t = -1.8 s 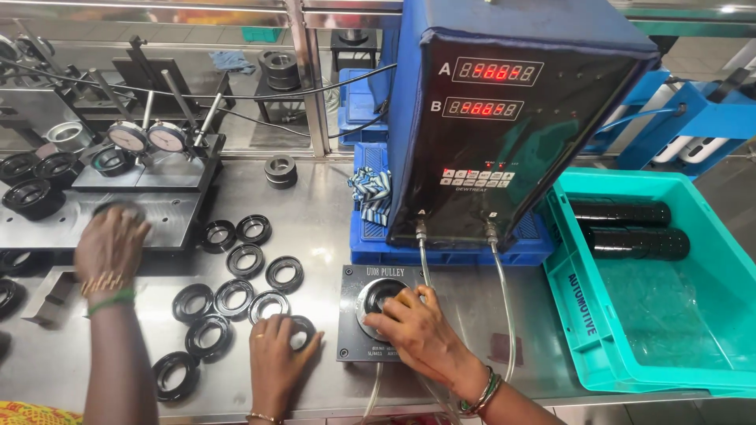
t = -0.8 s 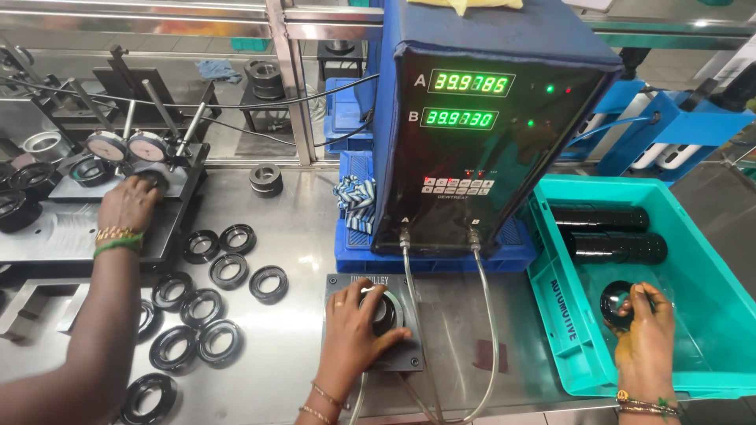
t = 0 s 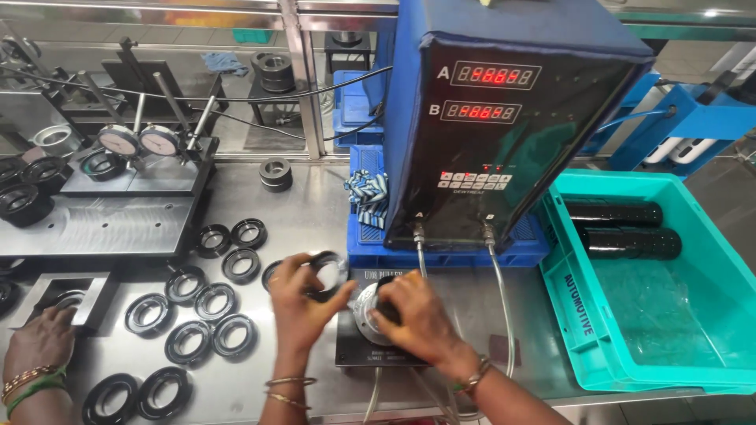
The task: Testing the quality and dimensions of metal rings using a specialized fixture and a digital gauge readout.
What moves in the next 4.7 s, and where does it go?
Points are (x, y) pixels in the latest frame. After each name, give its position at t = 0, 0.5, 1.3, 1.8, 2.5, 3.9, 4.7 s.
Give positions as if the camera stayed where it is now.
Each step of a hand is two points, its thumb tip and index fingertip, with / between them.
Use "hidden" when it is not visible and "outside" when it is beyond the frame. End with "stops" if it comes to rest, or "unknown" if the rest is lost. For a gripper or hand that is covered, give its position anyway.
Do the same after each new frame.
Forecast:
black metal ring: (325, 274) (275, 322) (264, 290) stops
black metal ring: (390, 301) (386, 308) (386, 307) (384, 310) (286, 336) (238, 332) (238, 332)
black metal ring: hidden hidden (602, 269) (613, 260) (388, 300) (404, 308) (301, 330)
black metal ring: hidden hidden hidden hidden hidden (641, 299) (390, 302)
left hand: (354, 293)/(321, 295) (294, 334)/(271, 332) (422, 327)/(391, 279) (412, 332)/(389, 287) (311, 340)/(282, 334) (414, 336)/(393, 282) (320, 333)/(291, 323)
right hand: (378, 310)/(390, 294) (527, 239)/(531, 235) (591, 266)/(611, 246) (614, 265)/(624, 238) (388, 331)/(364, 324) (645, 290)/(655, 284) (388, 334)/(375, 321)

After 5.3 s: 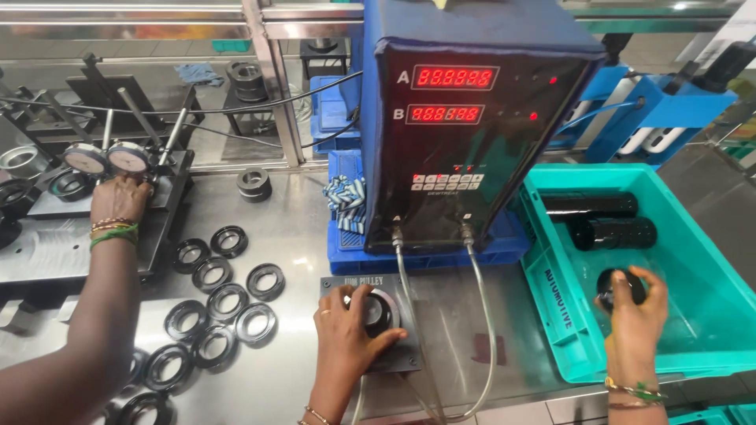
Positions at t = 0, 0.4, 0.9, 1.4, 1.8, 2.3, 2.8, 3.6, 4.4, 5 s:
black metal ring: (373, 312) (388, 312) (376, 321) (256, 325) (300, 323) (231, 348) stops
black metal ring: (619, 289) (608, 287) (490, 283) (362, 310) (361, 318) (361, 318) (364, 315) (285, 317) (271, 318) (266, 311)
black metal ring: hidden hidden hidden hidden hidden (586, 246) (591, 264) (374, 296) (374, 318) (368, 316)
black metal ring: hidden hidden hidden hidden hidden hidden hidden hidden (551, 272) (636, 296)
left hand: (399, 330)/(363, 287) (390, 336)/(369, 290) (393, 335)/(373, 290) (300, 323)/(271, 313) (309, 339)/(288, 323) (322, 309)/(310, 299) (389, 341)/(369, 294) (314, 322)/(278, 338) (313, 330)/(287, 318) (373, 352)/(348, 294)
right hand: (612, 272)/(630, 265) (605, 277)/(627, 266) (490, 278)/(500, 272) (344, 338)/(352, 323) (580, 220)/(575, 207) (605, 260)/(603, 227) (603, 264)/(606, 248) (367, 329)/(368, 299) (551, 273)/(559, 257) (634, 289)/(658, 282)

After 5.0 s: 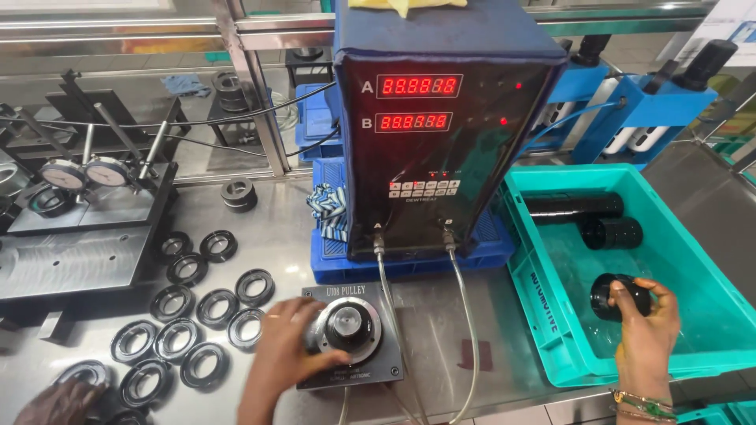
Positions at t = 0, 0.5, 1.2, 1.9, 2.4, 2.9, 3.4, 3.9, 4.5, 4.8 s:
black metal ring: (348, 323) (341, 318) (251, 373) (200, 344) stops
black metal ring: (612, 296) (453, 286) (342, 321) (346, 324) (350, 322) (252, 365) (241, 346) (235, 343) stops
black metal ring: hidden hidden hidden (609, 297) (557, 286) (349, 321) (344, 327) (346, 322) (349, 322) (350, 316)
black metal ring: hidden hidden hidden hidden hidden hidden hidden (600, 249) (617, 264) (527, 263)
left hand: (352, 359)/(327, 301) (359, 343)/(335, 299) (274, 381)/(243, 365) (369, 345)/(347, 303) (373, 340)/(347, 301) (278, 366)/(249, 358) (270, 353)/(242, 342) (381, 337)/(348, 293) (370, 345)/(353, 296) (371, 335)/(346, 298)
right hand: (614, 288)/(637, 280) (451, 290)/(462, 268) (348, 347)/(331, 335) (604, 286)/(622, 279) (559, 286)/(573, 282) (321, 346)/(331, 332) (568, 212)/(570, 203) (608, 252)/(626, 234) (625, 259)/(628, 248) (545, 266)/(552, 236)

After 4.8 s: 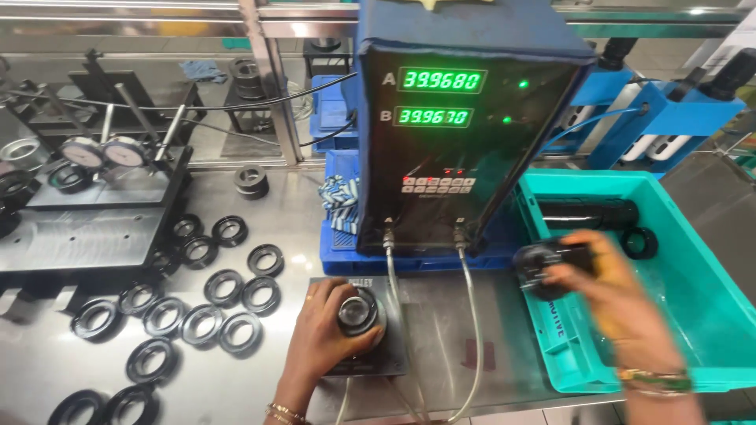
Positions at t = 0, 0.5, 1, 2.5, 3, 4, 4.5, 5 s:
black metal ring: (241, 333) (241, 333) (236, 318) (199, 301) stops
black metal ring: (356, 312) (256, 371) hidden (159, 347) stops
black metal ring: (539, 269) (342, 300) (344, 318) (344, 318) (358, 315) (243, 359) (198, 354) (202, 352)
black metal ring: hidden hidden (418, 298) (627, 297) (635, 302) (357, 303) (358, 311) (356, 315)
black metal ring: hidden hidden hidden hidden hidden hidden (534, 264) (619, 302)
left hand: (376, 332)/(353, 293) (279, 373)/(250, 361) (257, 331)/(233, 322) outside (377, 338)/(359, 297) (274, 359)/(247, 354) (256, 334)/(241, 315) (367, 349)/(352, 294)
right hand: (557, 273)/(566, 244) (340, 340)/(322, 325) (397, 302)/(405, 285) (631, 292)/(638, 293) (633, 293)/(654, 287) (348, 339)/(329, 331) (536, 256)/(552, 242) (627, 286)/(645, 285)

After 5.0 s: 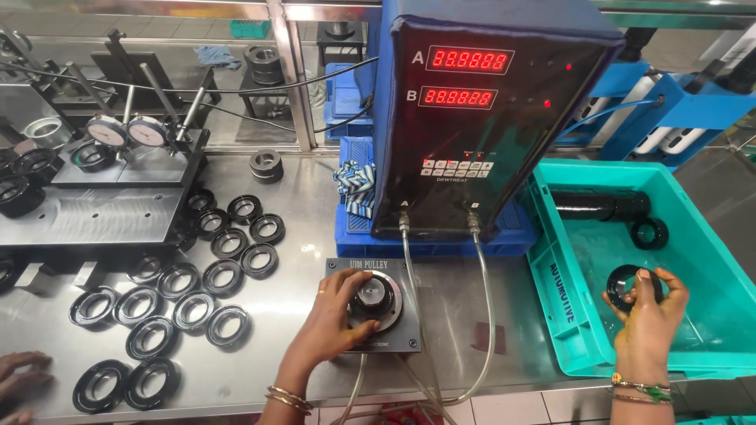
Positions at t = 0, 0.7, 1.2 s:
black metal ring: (371, 295) (365, 270) (278, 319)
black metal ring: (632, 288) (424, 273) (368, 291)
left hand: (383, 327)/(370, 273) (384, 288)/(358, 266) (299, 326)/(272, 321)
right hand: (640, 273)/(657, 272) (410, 271)/(424, 260) (431, 255)/(439, 241)

